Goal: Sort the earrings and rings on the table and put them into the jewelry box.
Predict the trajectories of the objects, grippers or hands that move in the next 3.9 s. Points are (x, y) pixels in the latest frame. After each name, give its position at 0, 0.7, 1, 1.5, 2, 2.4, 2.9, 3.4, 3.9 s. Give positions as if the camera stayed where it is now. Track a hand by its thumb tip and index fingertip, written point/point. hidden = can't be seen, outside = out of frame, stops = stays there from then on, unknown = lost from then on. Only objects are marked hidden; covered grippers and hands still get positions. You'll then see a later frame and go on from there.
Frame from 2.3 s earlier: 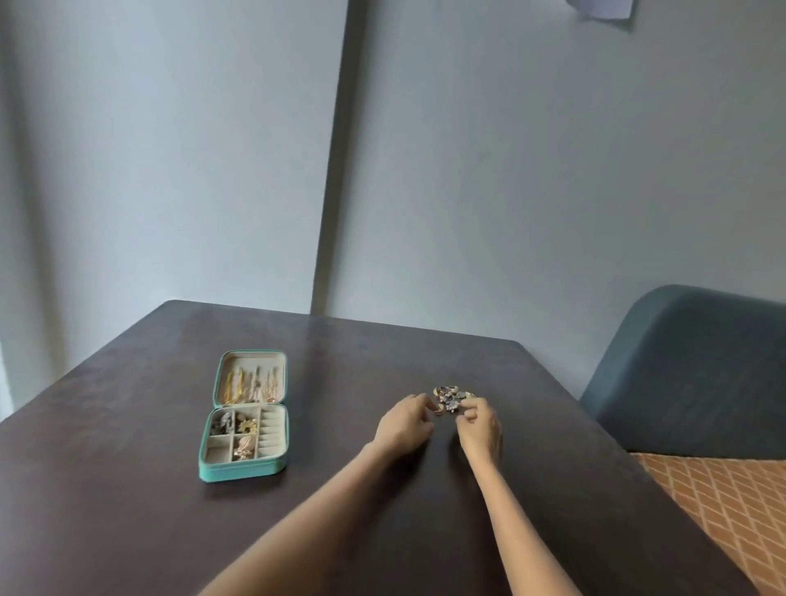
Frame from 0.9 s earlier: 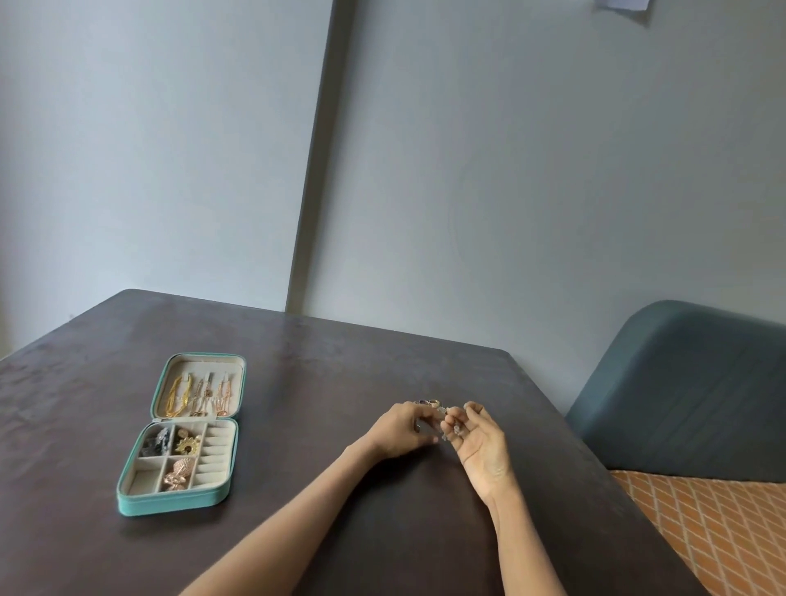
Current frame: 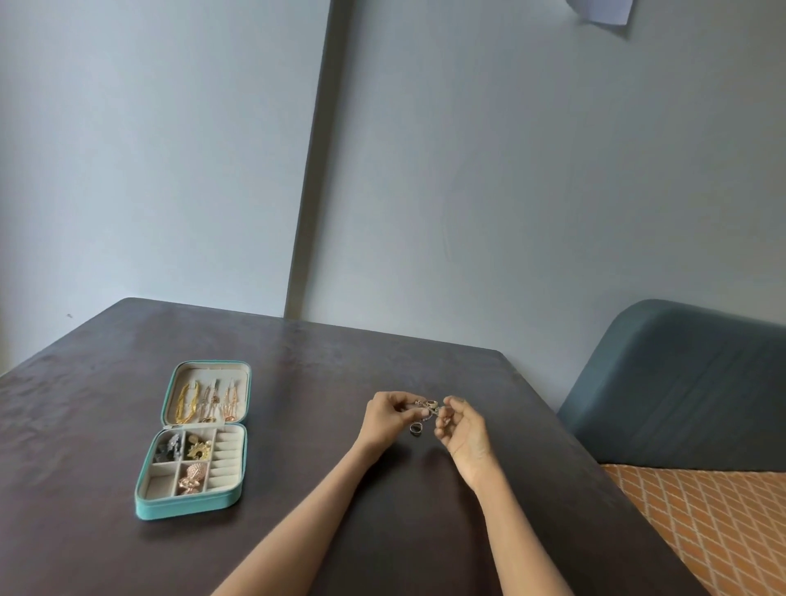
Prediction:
left hand: (429, 416)/(429, 406) (417, 401)/(419, 411) (419, 411)/(418, 419) (417, 405)/(417, 412) (415, 411)/(424, 405) (428, 422)/(430, 422) (417, 410)/(420, 413) (423, 418)/(424, 426) (432, 413)/(428, 414)
right hand: (448, 406)/(447, 403) (421, 417)/(418, 411) (431, 410)/(428, 409) (428, 413)/(425, 410) (430, 412)/(426, 407) (435, 415)/(429, 410) (443, 416)/(440, 413) (440, 411)/(438, 407) (435, 412)/(432, 407)

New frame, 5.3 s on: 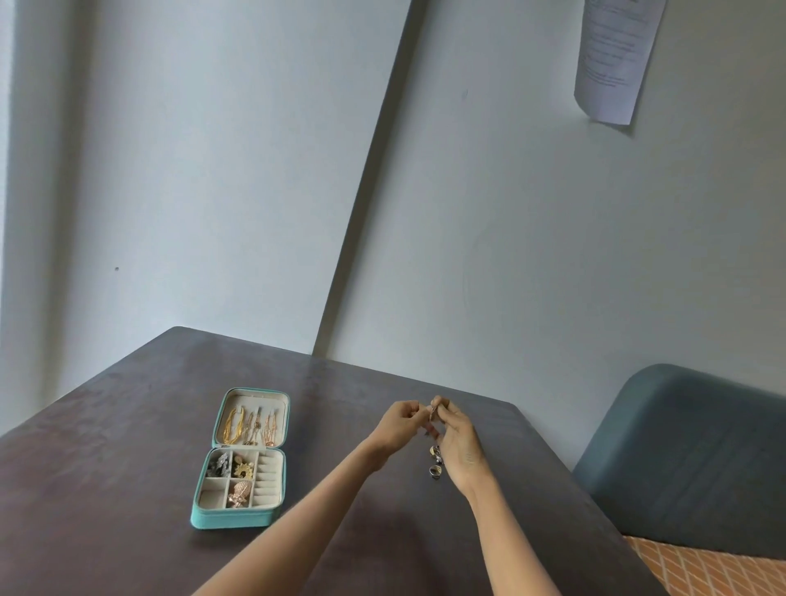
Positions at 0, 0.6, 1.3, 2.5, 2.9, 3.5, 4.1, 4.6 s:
silver dangling earring: (432, 417) (429, 416) (418, 420) (420, 425) (429, 418) (440, 426) (432, 415) (428, 399)
silver dangling earring: hidden hidden hidden hidden (461, 456) (456, 455) (463, 426) (447, 399)
left hand: (429, 409)/(432, 426) (435, 406)/(435, 418) (413, 419)/(423, 418) (424, 407)/(426, 411) (434, 402)/(439, 403) (448, 410)/(452, 410) (438, 394)/(446, 396) (440, 386)/(445, 383)
right hand: (434, 408)/(434, 409) (437, 401)/(434, 403) (428, 405)/(437, 400) (417, 423)/(415, 422) (471, 442)/(466, 435) (458, 453)/(456, 451) (471, 409)/(468, 414) (445, 377)/(444, 385)

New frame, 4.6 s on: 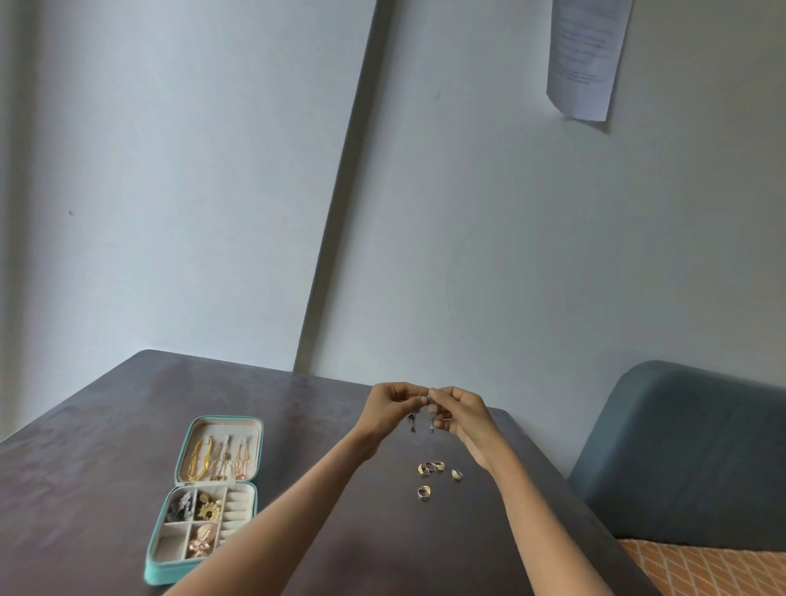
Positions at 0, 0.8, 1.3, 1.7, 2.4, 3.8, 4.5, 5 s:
silver dangling earring: (413, 417) (383, 412) (375, 414) (366, 407) (361, 412) (292, 430) (174, 534) (166, 548)
silver dangling earring: (432, 415) (394, 419) (392, 408) (381, 406) (382, 405) (332, 420) (210, 491) (200, 487)
left hand: (425, 402)/(430, 398) (399, 393)/(398, 391) (397, 392)/(395, 387) (387, 390)/(387, 386) (379, 394)/(381, 395) (311, 392)/(316, 391) (191, 504)/(196, 499) (176, 500)/(179, 496)
right hand: (430, 392)/(429, 400) (405, 396)/(400, 387) (401, 395)/(397, 394) (391, 384)/(389, 387) (395, 382)/(390, 384) (347, 389)/(340, 392) (220, 460)/(210, 471) (214, 451)/(205, 466)

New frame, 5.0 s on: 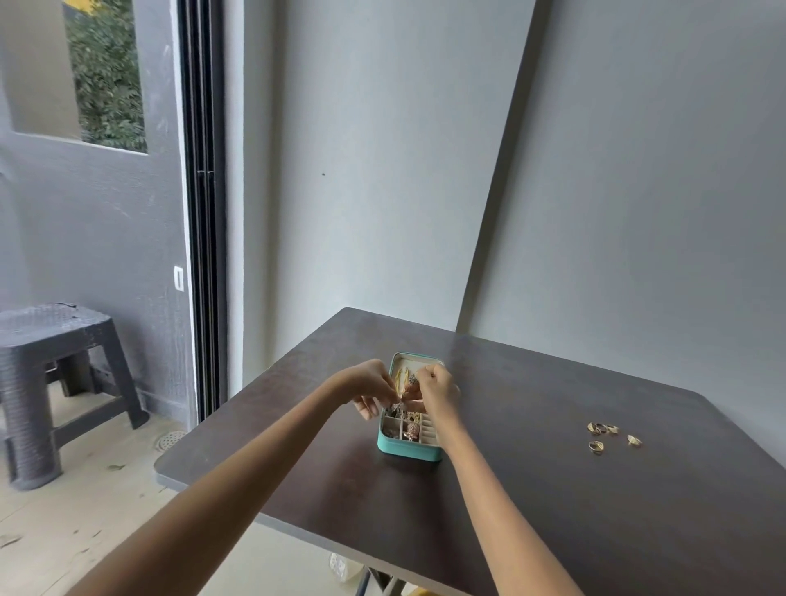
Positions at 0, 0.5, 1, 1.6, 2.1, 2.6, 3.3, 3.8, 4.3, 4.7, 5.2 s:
silver dangling earring: (409, 391) (393, 408) (393, 408) (393, 428) stops
gold ring: (597, 446) (597, 446) (597, 446) (597, 446) (597, 446) (597, 441) (509, 379) (433, 396) (430, 406) stops
left hand: (390, 400)/(390, 400) (380, 404)/(379, 407) (383, 406)/(381, 407) (398, 375)/(389, 376) (546, 404)/(544, 402) (595, 446)/(586, 441) (504, 380)/(502, 386) (429, 400)/(427, 398) (423, 403)/(420, 404) (424, 403)/(418, 404) (428, 406)/(422, 404)
right hand: (416, 368)/(409, 379) (399, 388)/(395, 394) (398, 389)/(398, 399) (412, 389)/(409, 392) (550, 409)/(543, 412) (620, 454)/(600, 429) (509, 385)/(503, 373) (433, 407)/(433, 394) (437, 410)/(430, 396) (441, 411)/(434, 400) (442, 409)/(435, 402)

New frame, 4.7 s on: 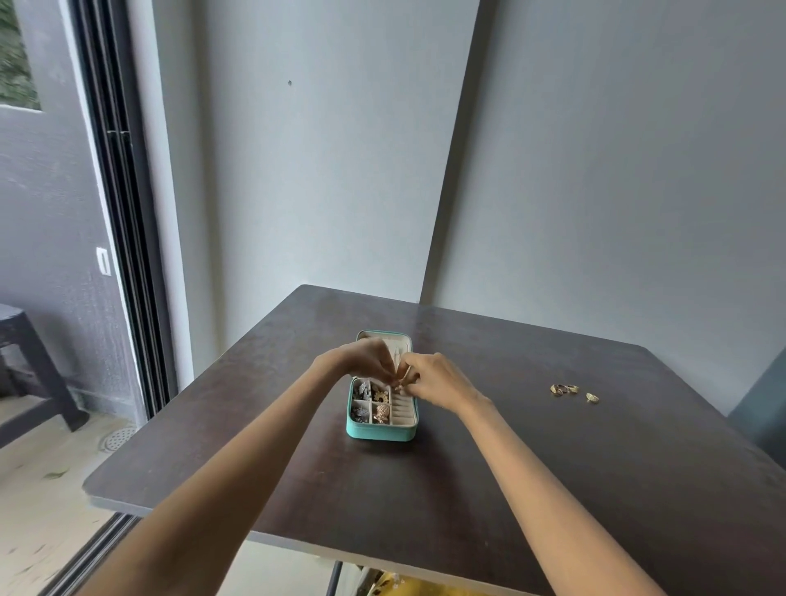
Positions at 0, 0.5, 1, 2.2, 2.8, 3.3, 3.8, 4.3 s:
gold ring: (555, 390) (555, 390) (555, 390) (543, 386) (527, 385) (529, 382) (501, 366) (404, 388)
left hand: (392, 382)/(386, 383) (396, 385)/(390, 383) (399, 385)/(390, 383) (521, 393)/(523, 387) (515, 391)/(508, 377) (523, 390)/(526, 388) (496, 367)/(496, 365) (401, 390)/(402, 381)
right hand: (410, 390)/(402, 378) (411, 387)/(404, 380) (411, 389)/(408, 383) (551, 389)/(551, 391) (523, 385)/(523, 379) (531, 382)/(537, 378) (499, 373)/(498, 363) (402, 394)/(405, 379)

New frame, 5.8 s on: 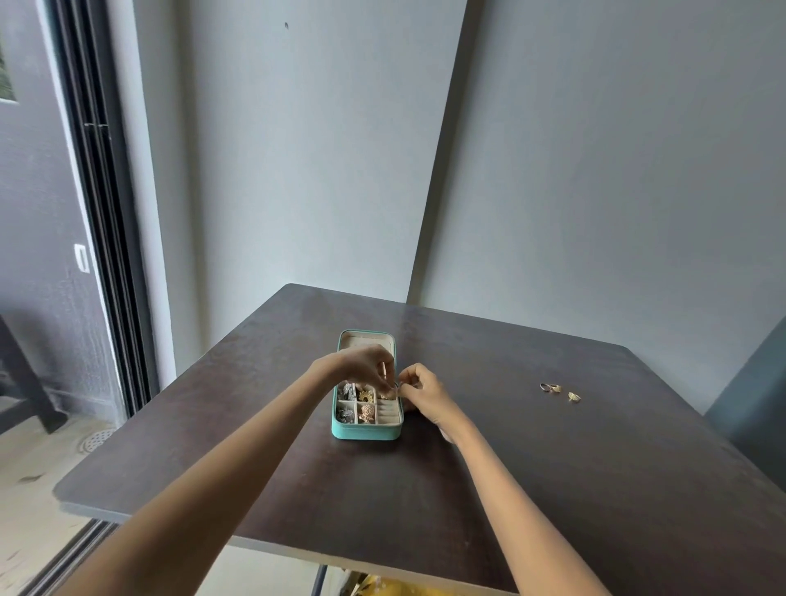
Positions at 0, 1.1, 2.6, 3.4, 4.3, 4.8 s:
gold ring: (555, 388) (555, 388) (495, 351) (382, 389) (385, 392) (387, 394)
left hand: (388, 394)/(390, 386) (425, 353)/(424, 351) (489, 352)/(489, 352) (379, 387)/(393, 379) (377, 387)/(391, 382) (380, 392)/(391, 385)
right hand: (394, 385)/(397, 382) (419, 357)/(424, 367) (494, 355)/(493, 352) (380, 403)/(377, 391) (383, 398)/(390, 387) (386, 398)/(394, 385)

